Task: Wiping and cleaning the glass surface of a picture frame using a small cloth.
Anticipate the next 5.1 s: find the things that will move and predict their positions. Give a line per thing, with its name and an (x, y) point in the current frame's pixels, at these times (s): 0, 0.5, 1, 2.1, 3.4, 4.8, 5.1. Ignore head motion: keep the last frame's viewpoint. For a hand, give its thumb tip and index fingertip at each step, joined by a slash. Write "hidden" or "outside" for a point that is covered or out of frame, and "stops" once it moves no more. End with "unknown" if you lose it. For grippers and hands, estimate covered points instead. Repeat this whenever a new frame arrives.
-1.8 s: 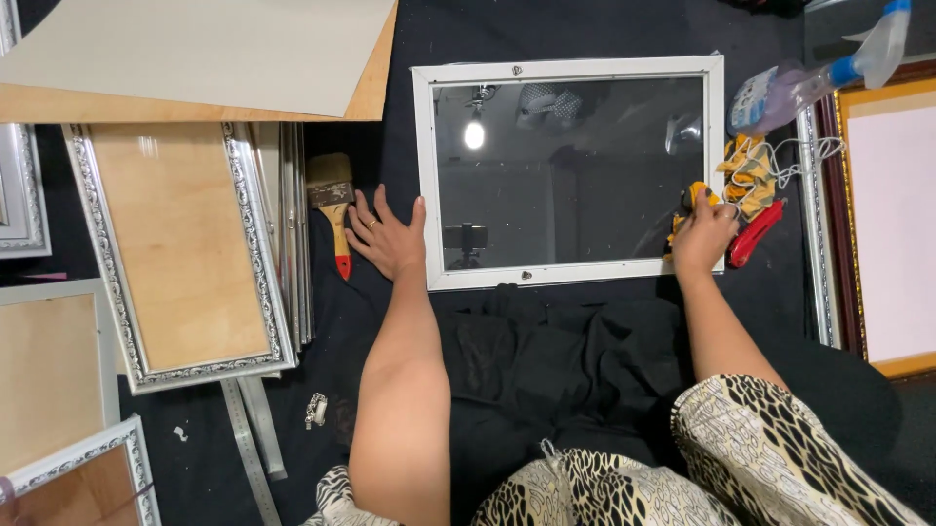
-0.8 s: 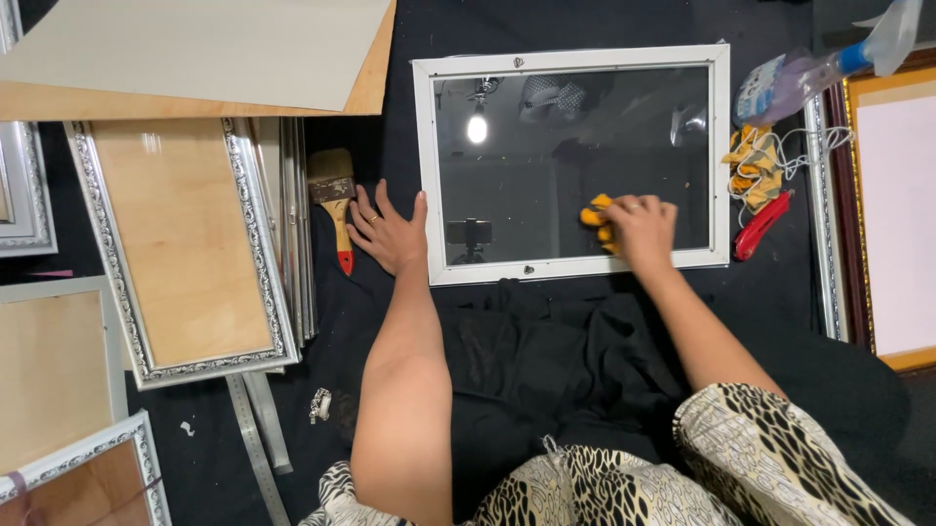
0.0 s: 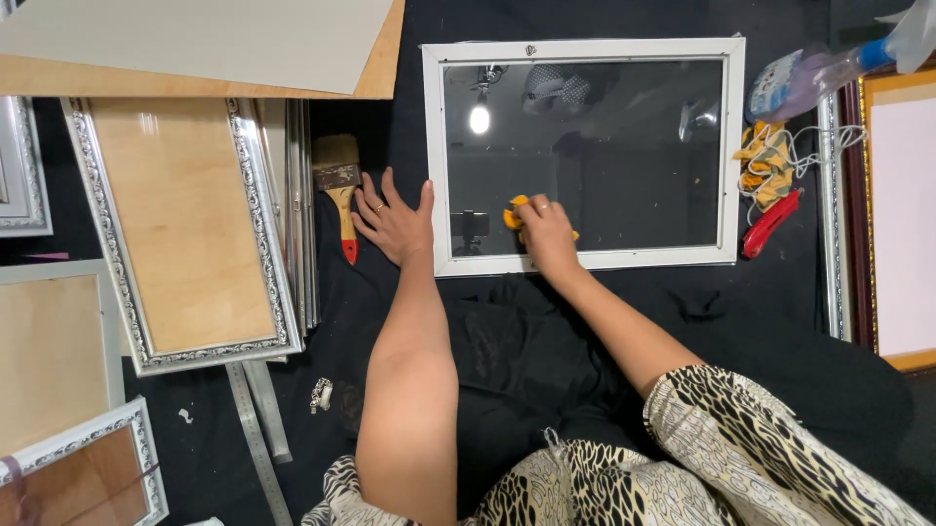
small yellow wiping cloth: (521, 215) (506, 231) (688, 217) (512, 238) (696, 212) (647, 152) (468, 147)
right hand: (526, 223)/(519, 217) (512, 236)/(512, 235) (692, 225)/(691, 218) (512, 245)/(513, 241) (703, 216)/(702, 206) (649, 153)/(661, 138) (470, 167)/(469, 143)

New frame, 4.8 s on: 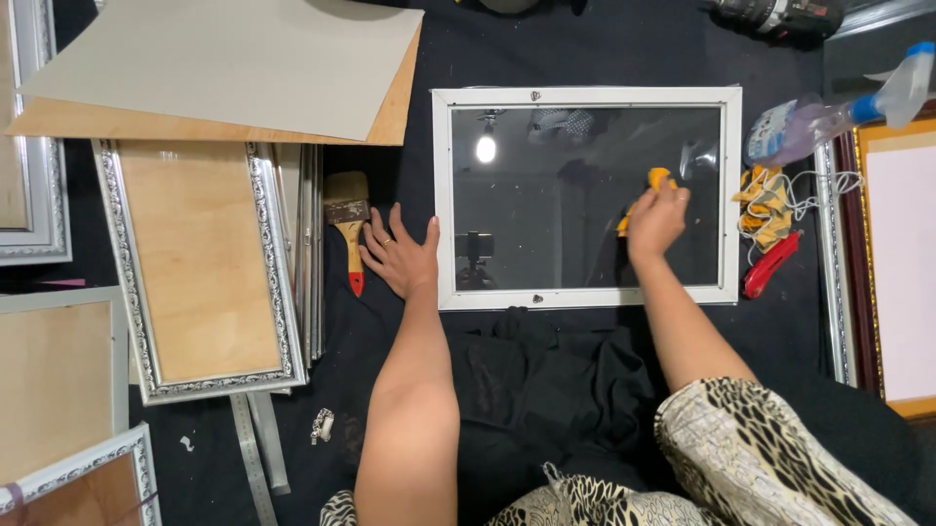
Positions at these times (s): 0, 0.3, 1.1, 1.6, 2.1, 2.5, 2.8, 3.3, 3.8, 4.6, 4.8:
small yellow wiping cloth: (649, 191) (475, 185) (693, 150) (461, 151) (469, 113) (586, 127) (670, 126) (711, 115) (687, 161) (613, 268) (611, 282)
left hand: (435, 218)/(394, 207) (436, 219)/(395, 207) (435, 218)/(395, 206) (438, 221)/(397, 208) (437, 219)/(396, 207) (435, 219)/(395, 207) (435, 219)/(394, 206) (434, 216)/(394, 205) (436, 218)/(396, 207) (444, 246)/(422, 228) (487, 265)/(480, 245)
right hand: (651, 193)/(662, 179) (476, 204)/(476, 182) (692, 157)/(700, 143) (465, 166)/(461, 148) (477, 119)/(467, 107) (591, 132)/(581, 110) (676, 130)/(671, 109) (706, 127)/(722, 105) (678, 164)/(703, 149) (621, 276)/(599, 257) (617, 287)/(602, 259)

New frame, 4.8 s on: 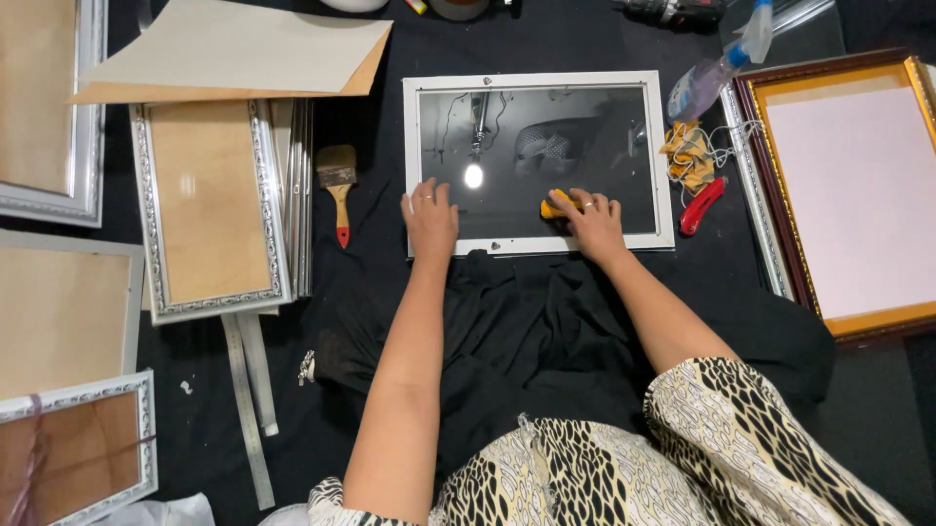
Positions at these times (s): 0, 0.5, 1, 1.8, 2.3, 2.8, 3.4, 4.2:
small yellow wiping cloth: (556, 206) (574, 210) (582, 213) stops
left hand: (453, 208)/(445, 187) (547, 268)/(536, 262) (558, 279)/(541, 278) (563, 314)/(558, 314) (529, 363)/(520, 359) (538, 315)/(545, 313) (518, 215)/(520, 225) (556, 238)/(550, 230)
right hand: (570, 225)/(552, 197) (577, 234)/(585, 219) (585, 245)/(588, 241) (599, 233)/(596, 226) (586, 236)/(582, 231) (559, 250)/(558, 249) (656, 223)/(652, 216) (603, 222)/(612, 222)

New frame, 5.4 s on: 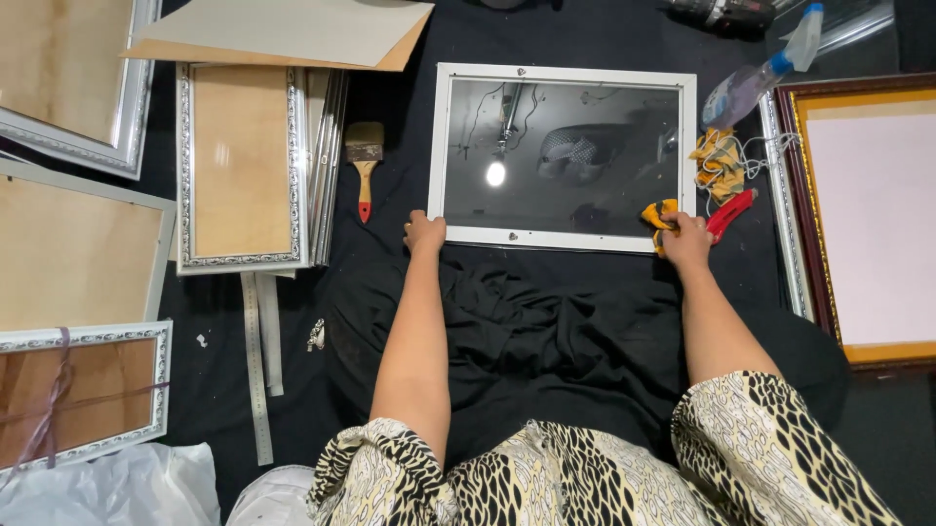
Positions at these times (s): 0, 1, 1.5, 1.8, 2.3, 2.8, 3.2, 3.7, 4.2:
small yellow wiping cloth: (661, 219) (663, 211) (501, 182) (462, 185) (472, 159) (462, 204) (518, 227) (586, 227) (645, 185)
left hand: (438, 220)/(421, 215) (455, 201)/(431, 196) (435, 188)/(440, 208) (430, 190)/(436, 210) (441, 189)/(442, 207) (440, 191)/(440, 214) (438, 196)/(436, 222) stops
right hand: (664, 229)/(663, 216) (666, 223)/(673, 212) (502, 200)/(506, 193) (463, 206)/(452, 197) (484, 173)/(469, 158) (468, 220)/(457, 219) (529, 233)/(520, 232) (650, 209)/(638, 206) (649, 191)/(658, 184)

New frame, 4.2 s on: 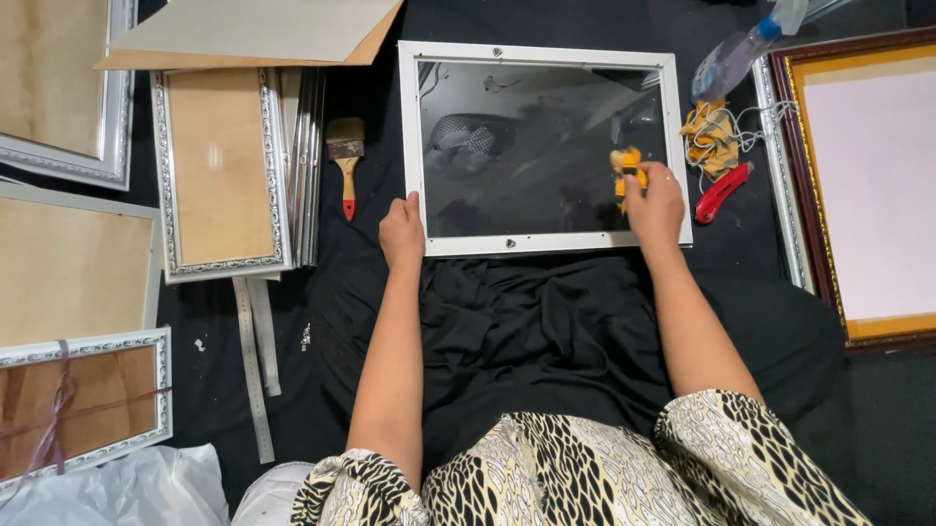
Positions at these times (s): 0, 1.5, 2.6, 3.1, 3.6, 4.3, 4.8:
small yellow wiping cloth: (627, 171) (560, 194) (464, 175) (648, 180) (425, 177) (663, 159) (495, 154)
left hand: (411, 193)/(411, 219) (418, 187)/(412, 204) (406, 180)/(406, 201) (409, 176)/(406, 191) (396, 174)/(407, 195) (396, 171)/(407, 196) (403, 165)/(402, 187)
right hand: (629, 177)/(638, 169) (569, 213)/(568, 199) (477, 192)/(464, 179) (640, 196)/(649, 178) (426, 201)/(417, 176) (664, 177)/(666, 154) (491, 178)/(489, 154)

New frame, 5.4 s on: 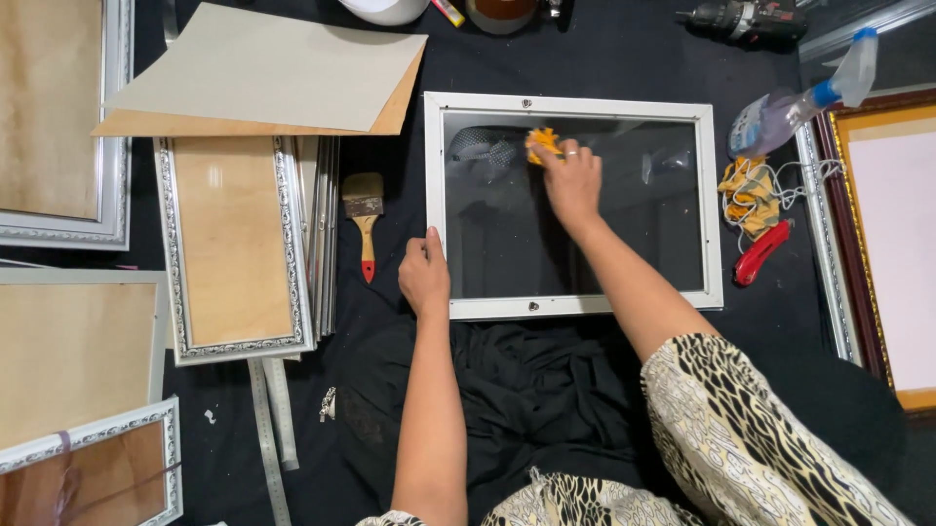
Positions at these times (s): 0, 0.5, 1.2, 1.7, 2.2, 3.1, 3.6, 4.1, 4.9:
small yellow wiping cloth: (541, 145) (685, 156) (459, 132) (500, 117) (679, 130) (458, 214) (694, 221) (547, 230) (687, 242)
left hand: (432, 231)/(432, 248) (447, 234)/(429, 248) (457, 240)/(433, 246) (453, 238)/(427, 244) (450, 239)/(426, 246) (446, 237)/(426, 243) (447, 237)/(426, 247) (436, 232)/(428, 246) (427, 241)/(423, 246)
right hand: (548, 167)/(534, 150) (680, 167)/(693, 155) (462, 152)/(461, 134) (509, 134)/(494, 115) (682, 153)/(678, 131) (465, 240)/(452, 214) (697, 241)/(698, 222) (540, 255)/(544, 227) (693, 258)/(694, 244)

